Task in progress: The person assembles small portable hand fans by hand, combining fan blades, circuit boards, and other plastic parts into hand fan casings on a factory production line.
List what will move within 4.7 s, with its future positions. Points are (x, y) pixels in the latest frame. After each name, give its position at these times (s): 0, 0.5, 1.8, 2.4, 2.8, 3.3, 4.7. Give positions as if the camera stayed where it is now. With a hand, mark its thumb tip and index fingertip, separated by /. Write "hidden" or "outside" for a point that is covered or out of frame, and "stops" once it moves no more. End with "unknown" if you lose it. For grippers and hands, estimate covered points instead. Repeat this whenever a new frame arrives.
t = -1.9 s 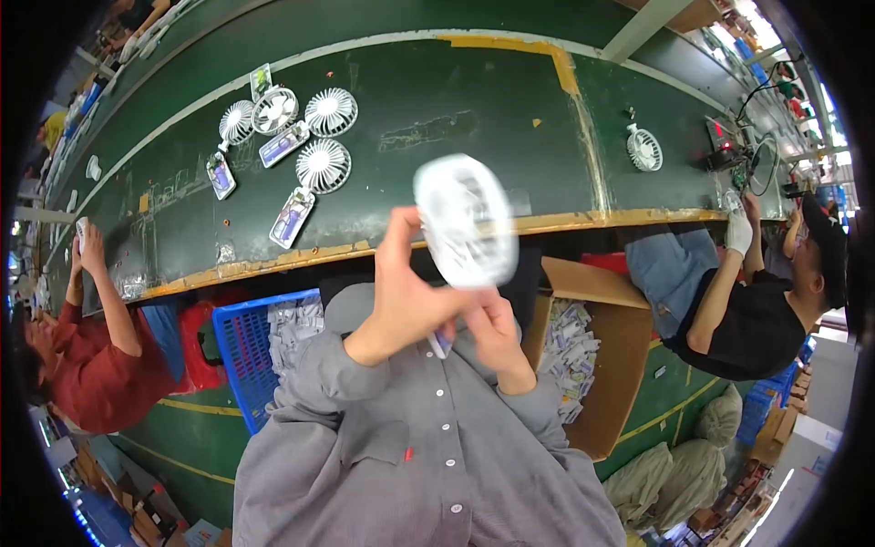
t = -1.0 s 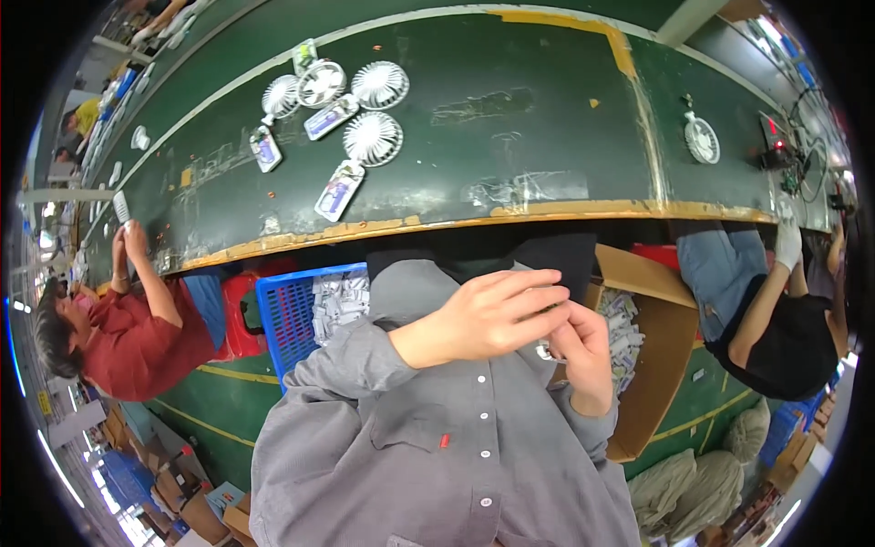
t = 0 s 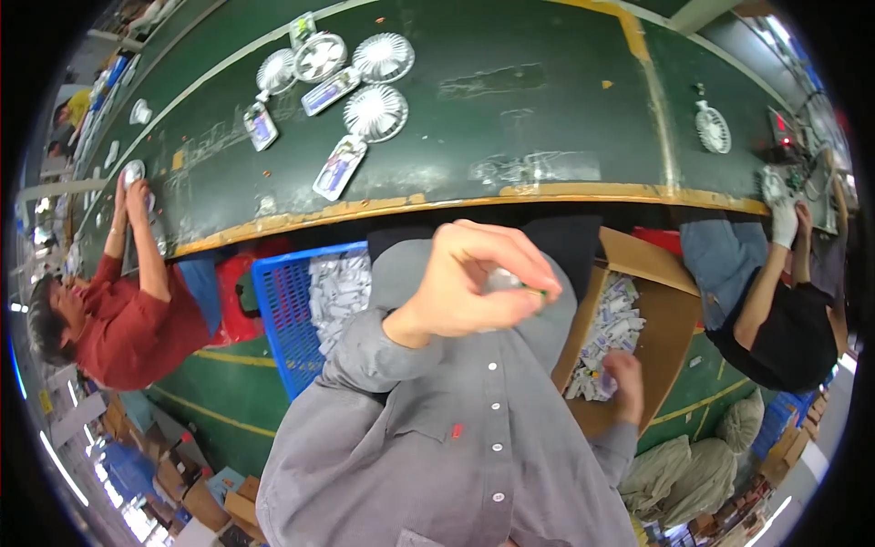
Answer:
white fan head with circuit board: (503, 283) (550, 293) (706, 130) stops
white fan head with circuit board: (375, 112) (375, 112) (375, 112) (375, 112) (375, 112) (375, 112) (542, 254)
fan handle casing with purple battery: (339, 167) (339, 167) (339, 167) (339, 167) (339, 167) (339, 167) (572, 286)
left hand: (531, 298)/(542, 285) (442, 170)/(449, 150) (282, 192)/(276, 181) (293, 161)/(294, 146) (361, 2)/outside (368, 3)/outside (531, 265)/(562, 236)
right hand: (619, 355)/(619, 353) (536, 271)/(517, 257) (597, 149)/(605, 131) (580, 150)/(588, 139) (583, 151)/(589, 141) (577, 151)/(584, 143) (614, 290)/(553, 253)

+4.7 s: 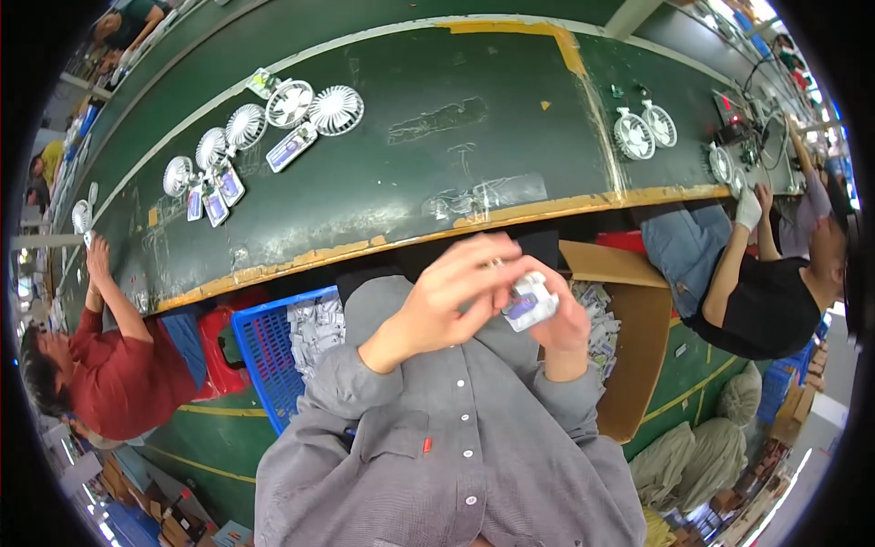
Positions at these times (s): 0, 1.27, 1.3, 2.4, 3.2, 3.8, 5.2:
white fan head with circuit board: (489, 280) (520, 300) (521, 298) (618, 275) (624, 134) (639, 131) (639, 131)
white fan head with circuit board: (335, 109) (335, 109) (335, 109) (403, 120) (400, 212) (469, 275) (471, 311)
fan handle casing with purple battery: (290, 146) (290, 146) (290, 146) (376, 179) (509, 244) (541, 304) (556, 376)
left hand: (488, 291)/(511, 261) (429, 238)/(435, 219) (425, 238)/(434, 218) (412, 149)/(382, 97) (449, 260)/(366, 144) (498, 313)/(431, 230) (524, 343)/(537, 339)
right hand: (567, 301)/(507, 277) (506, 290)/(507, 248) (510, 288)/(507, 252) (601, 264)/(576, 258) (635, 148)/(636, 155) (548, 291)/(521, 290) (538, 347)/(533, 358)

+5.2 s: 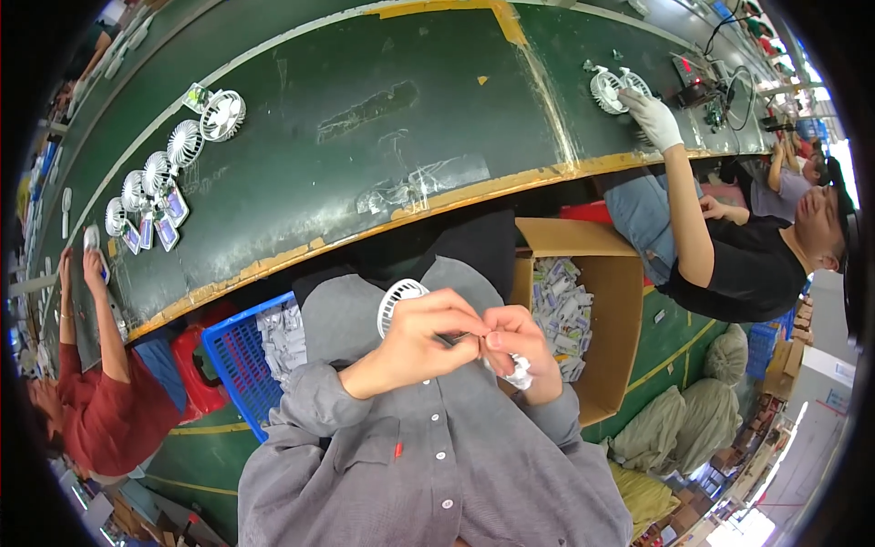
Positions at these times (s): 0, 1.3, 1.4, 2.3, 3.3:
white fan head with circuit board: (405, 309) (249, 215) (332, 225) (552, 180) (611, 99)
white fan head with circuit board: (223, 115) (223, 115) (223, 115) (273, 118) (335, 230)
fan handle casing with green battery: (197, 97) (197, 97) (197, 97) (224, 101) (436, 297)
left hand: (472, 334)/(485, 330) (255, 247)/(241, 236) (241, 238)/(226, 225) (296, 151)/(274, 127) (285, 217)/(303, 241)
right hand: (489, 338)/(485, 349) (539, 318)/(551, 300) (492, 305)/(519, 266) (571, 204)/(563, 181) (458, 260)/(443, 251)

